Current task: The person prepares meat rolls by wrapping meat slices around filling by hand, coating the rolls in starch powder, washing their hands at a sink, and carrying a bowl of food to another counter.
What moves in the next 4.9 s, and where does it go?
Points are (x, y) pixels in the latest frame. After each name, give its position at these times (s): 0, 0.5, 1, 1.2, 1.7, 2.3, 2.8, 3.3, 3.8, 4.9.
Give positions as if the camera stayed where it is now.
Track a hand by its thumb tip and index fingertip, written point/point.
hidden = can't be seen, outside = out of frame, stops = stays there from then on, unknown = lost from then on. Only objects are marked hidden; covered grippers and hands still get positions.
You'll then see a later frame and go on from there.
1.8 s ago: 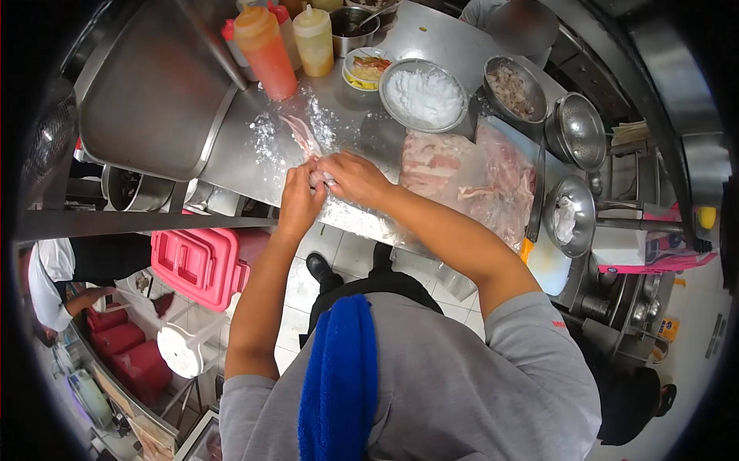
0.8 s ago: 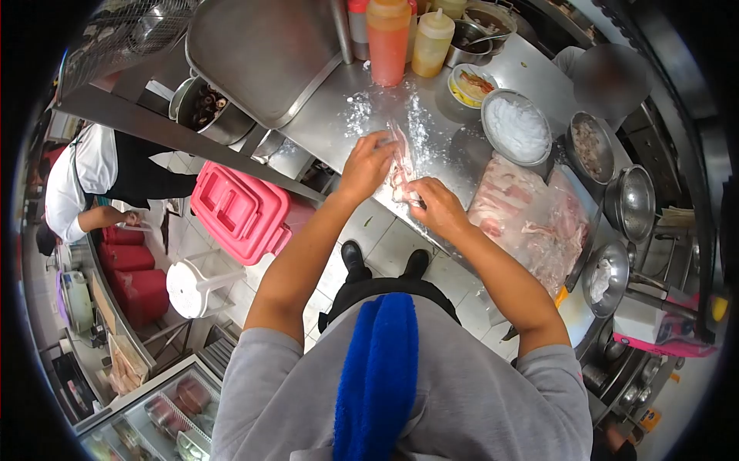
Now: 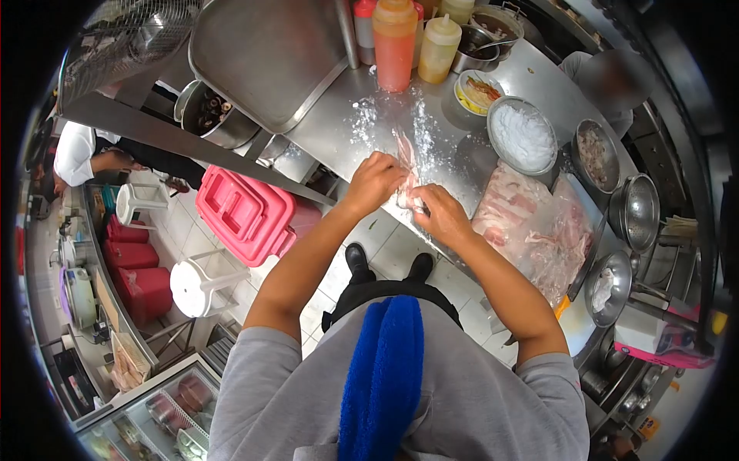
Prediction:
left hand: (403, 181)/(405, 174) (402, 177)/(404, 168) (403, 208)/(408, 187) (398, 201)/(404, 182) (400, 161)/(399, 151) (394, 172)/(393, 161) (405, 200)/(406, 181) stops
right hand: (421, 210)/(416, 196) (420, 210)/(415, 196) (412, 197)/(415, 184) (409, 196)/(413, 185) (410, 199)/(414, 189) (410, 198)/(412, 190) (413, 183)/(414, 177) (514, 149)/(516, 143) (466, 148)/(465, 145) (422, 190)/(413, 171)

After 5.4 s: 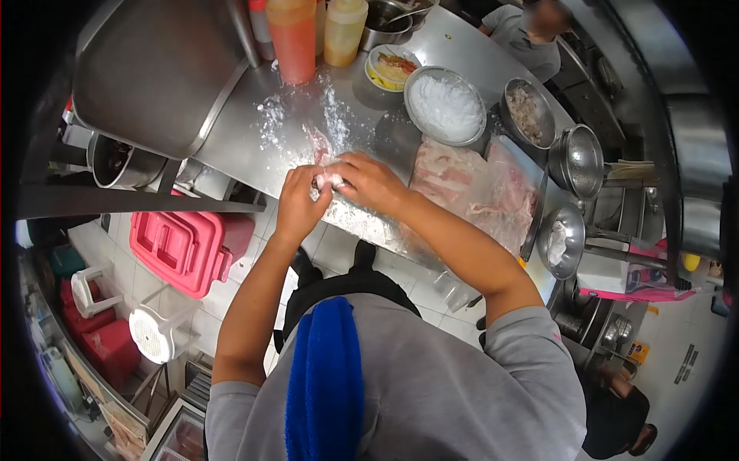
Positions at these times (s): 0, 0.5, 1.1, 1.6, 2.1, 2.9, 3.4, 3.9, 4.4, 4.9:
meat roll: (327, 177) (326, 165) (323, 161) (319, 152) (319, 143) (313, 134) (301, 183) (314, 195) (323, 195) (332, 189)
left hand: (325, 185)/(321, 172) (320, 184)/(324, 160) (319, 172)/(319, 149) (316, 163)/(310, 139) (317, 158)/(315, 133) (279, 158)/(281, 151) (264, 170)/(299, 159) (279, 177)/(317, 174) (282, 178)/(326, 176) (295, 168)/(334, 168)
right hand: (343, 191)/(328, 172) (334, 167)/(325, 154) (341, 179)/(327, 159) (334, 160)/(325, 140) (328, 148)/(320, 127) (321, 144)/(315, 125) (318, 181)/(324, 172) (323, 227)/(320, 191) (327, 226)/(323, 197) (358, 203)/(353, 181)

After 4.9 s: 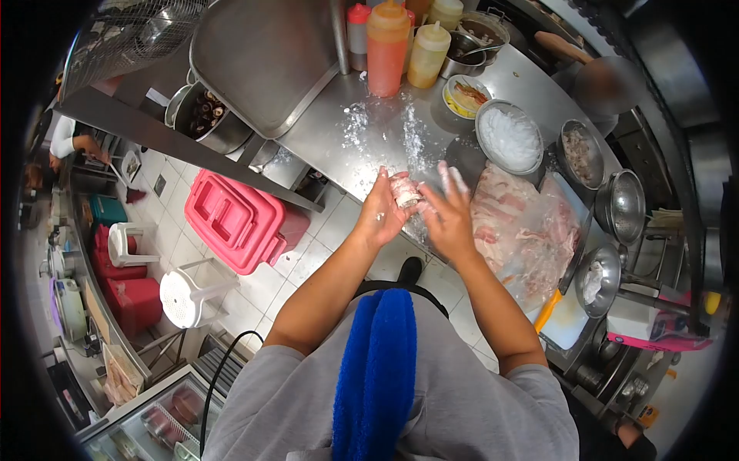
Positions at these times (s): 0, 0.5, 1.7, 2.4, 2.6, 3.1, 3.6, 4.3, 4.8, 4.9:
meat roll: (404, 191) (411, 189) (502, 144) (499, 133) (512, 138) (516, 133) (527, 140) (518, 141) (510, 133) (513, 139)
left hand: (376, 167)/(409, 174) (377, 166)/(415, 172) (435, 156)/(440, 136) (376, 164)/(375, 148) (374, 165)/(373, 150) (443, 141)/(442, 119) (524, 109)/(541, 136) (513, 105)/(531, 128) (510, 160)/(514, 136) (507, 156)/(511, 130)
right hand: (427, 207)/(425, 187) (444, 201)/(440, 183) (515, 142)/(512, 134) (503, 140)/(501, 131) (509, 144)/(511, 124) (513, 145)/(518, 123) (528, 152)/(531, 123) (522, 153)/(524, 125) (533, 141)/(530, 126) (524, 138)/(519, 124)

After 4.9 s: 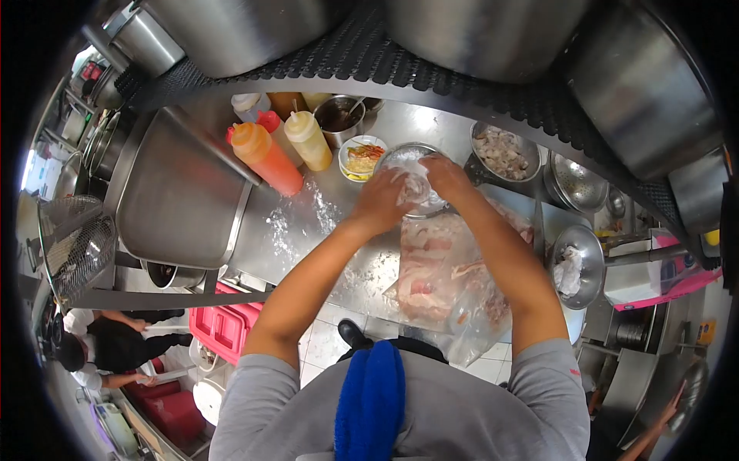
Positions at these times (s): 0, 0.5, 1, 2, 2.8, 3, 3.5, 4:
left hand: (408, 206)/(404, 177) (300, 254)/(290, 237) (305, 255)/(295, 240) (306, 255)/(298, 244) unknown
right hand: (428, 172)/(418, 160) (406, 197)/(392, 185) (411, 189)/(405, 172) (419, 179)/(423, 160) (416, 182)/(423, 176) (419, 185)/(421, 173) (424, 194)/(413, 176) (425, 194)/(403, 179)

